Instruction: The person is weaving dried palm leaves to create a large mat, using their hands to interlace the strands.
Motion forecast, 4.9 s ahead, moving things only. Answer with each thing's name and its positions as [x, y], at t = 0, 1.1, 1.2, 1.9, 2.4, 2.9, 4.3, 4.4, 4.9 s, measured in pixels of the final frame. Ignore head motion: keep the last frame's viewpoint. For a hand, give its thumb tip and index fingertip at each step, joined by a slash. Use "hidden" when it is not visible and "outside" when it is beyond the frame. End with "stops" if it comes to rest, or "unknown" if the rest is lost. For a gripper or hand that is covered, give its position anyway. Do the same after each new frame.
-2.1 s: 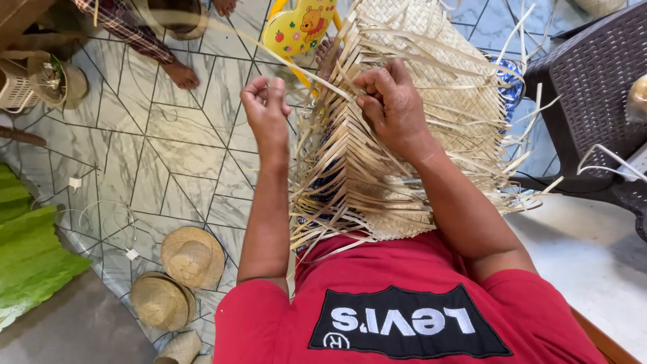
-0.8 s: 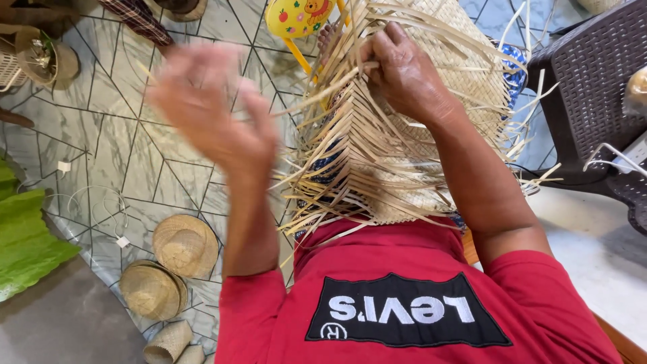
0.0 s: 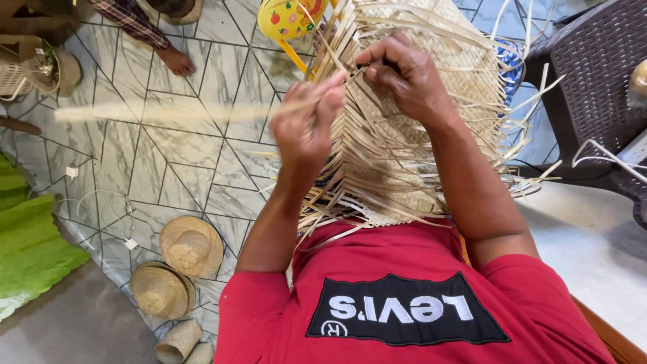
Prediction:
left hand: [340, 94]/[343, 73] [338, 87]/[335, 90] [342, 86]/[340, 87] [340, 92]/[344, 89] [339, 90]/[342, 86] [343, 80]/[344, 87] [350, 82]/[351, 83] [349, 81]/[347, 84] [347, 77]/[345, 85]
right hand: [365, 69]/[361, 62] [363, 76]/[351, 69] [362, 78]/[352, 68] [370, 63]/[364, 56] [333, 69]/[343, 67] [352, 95]/[356, 90] [350, 55]/[349, 42] [352, 60]/[354, 51] [339, 51]/[342, 46]

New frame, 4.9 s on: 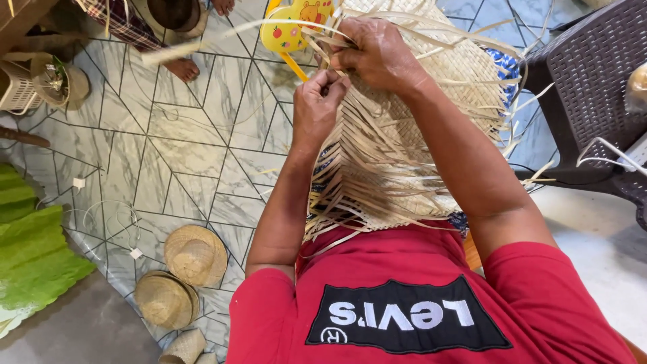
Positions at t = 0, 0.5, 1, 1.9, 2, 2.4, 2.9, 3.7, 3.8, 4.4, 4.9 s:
left hand: [346, 83]/[344, 91] [345, 75]/[342, 90] [358, 90]/[347, 99] [342, 93]/[346, 93] [343, 90]/[350, 92] [353, 82]/[351, 81] [350, 88]/[353, 84] [355, 86]/[350, 82] [355, 82]/[348, 71] [342, 60]/[337, 68] [233, 28]/[247, 32]
right hand: [337, 59]/[340, 53] [339, 59]/[339, 52] [336, 67]/[342, 57] [325, 61]/[328, 52] [339, 70]/[353, 71] [387, 98]/[374, 98] [377, 97]/[384, 92] [353, 33]/[357, 34] unknown

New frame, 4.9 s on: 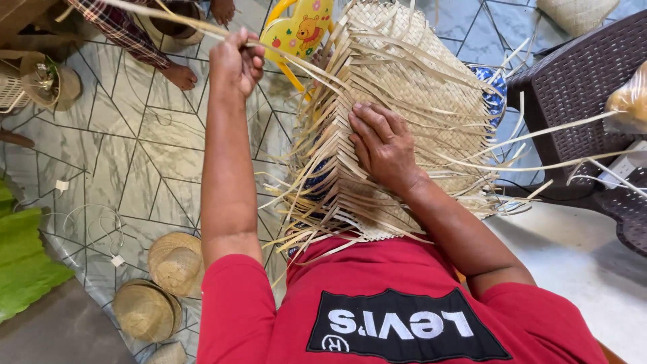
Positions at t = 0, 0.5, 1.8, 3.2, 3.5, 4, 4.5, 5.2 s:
left hand: [239, 31]/[253, 36] [323, 98]/[322, 102] [267, 79]/[259, 64] [364, 119]/[362, 101] [355, 112]/[359, 94] [354, 112]/[358, 103] [354, 124]/[354, 112] [282, 162]/[282, 171]
right hand: [348, 132]/[350, 113] [359, 122]/[355, 107] [356, 74]/[357, 76] [354, 73]/[356, 74] [362, 80]/[362, 79] [368, 92]/[366, 90] [352, 84]/[359, 83] [364, 91]/[347, 89]

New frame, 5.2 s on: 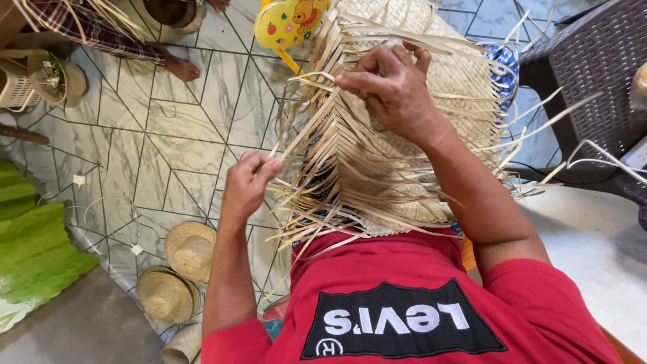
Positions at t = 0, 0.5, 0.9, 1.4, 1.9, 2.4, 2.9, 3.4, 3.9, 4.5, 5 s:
woven palm leaf mat: [402, 121] [395, 122] [395, 118] [398, 117] [403, 111] [420, 130] [420, 139] stops
left hand: [278, 163]/[278, 171] [225, 218]/[225, 215] [338, 91]/[327, 92] [359, 213]/[372, 204] [354, 219]/[373, 198] [362, 216]/[375, 208] [336, 225]/[366, 218] [318, 181]/[337, 153] [368, 111]/[365, 106] [362, 105]/[364, 100] [360, 106]/[363, 102]
right hand: [356, 85]/[338, 85] [350, 88]/[337, 83] [362, 74]/[348, 70] [488, 80]/[503, 61] [510, 55]/[505, 52] [498, 127]/[522, 99] [464, 160]/[477, 149] [396, 140]/[391, 122] [398, 141]/[394, 121] [390, 119]/[383, 112] [378, 142]/[382, 133]

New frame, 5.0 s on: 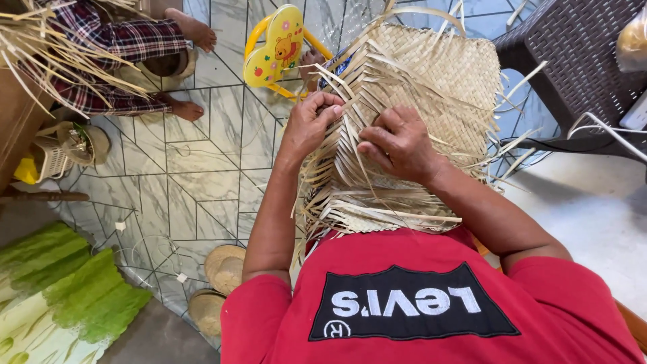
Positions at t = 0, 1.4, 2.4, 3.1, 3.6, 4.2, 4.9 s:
right hand: [360, 145]/[363, 134] [332, 82]/[340, 79] [334, 89]/[337, 83] [344, 90]/[352, 95] [365, 94]/[368, 97] [343, 95]/[345, 106] [333, 85]/[336, 81]

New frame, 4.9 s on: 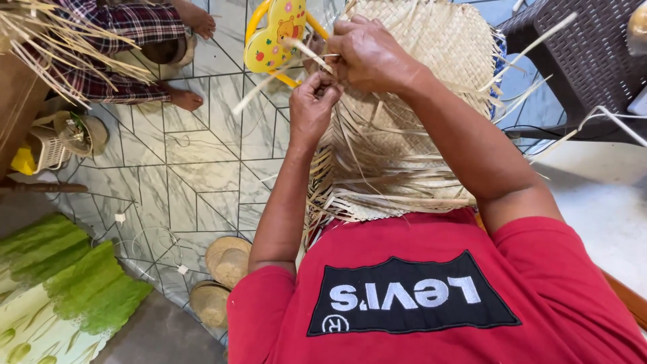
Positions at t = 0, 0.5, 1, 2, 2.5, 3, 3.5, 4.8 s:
left hand: [338, 90]/[339, 89] [334, 81]/[337, 87] [344, 79]/[345, 83] [352, 86]/[344, 84] [355, 72]/[343, 85] [358, 74]/[339, 77] [355, 72]/[341, 61] [209, 30]/[214, 31]
right hand: [336, 69]/[339, 64] [357, 79]/[367, 87] [359, 92]/[357, 95] [334, 58]/[339, 70] [400, 55]/[405, 38] [407, 139]/[470, 100] [446, 169]/[410, 123] [383, 149]/[372, 125]

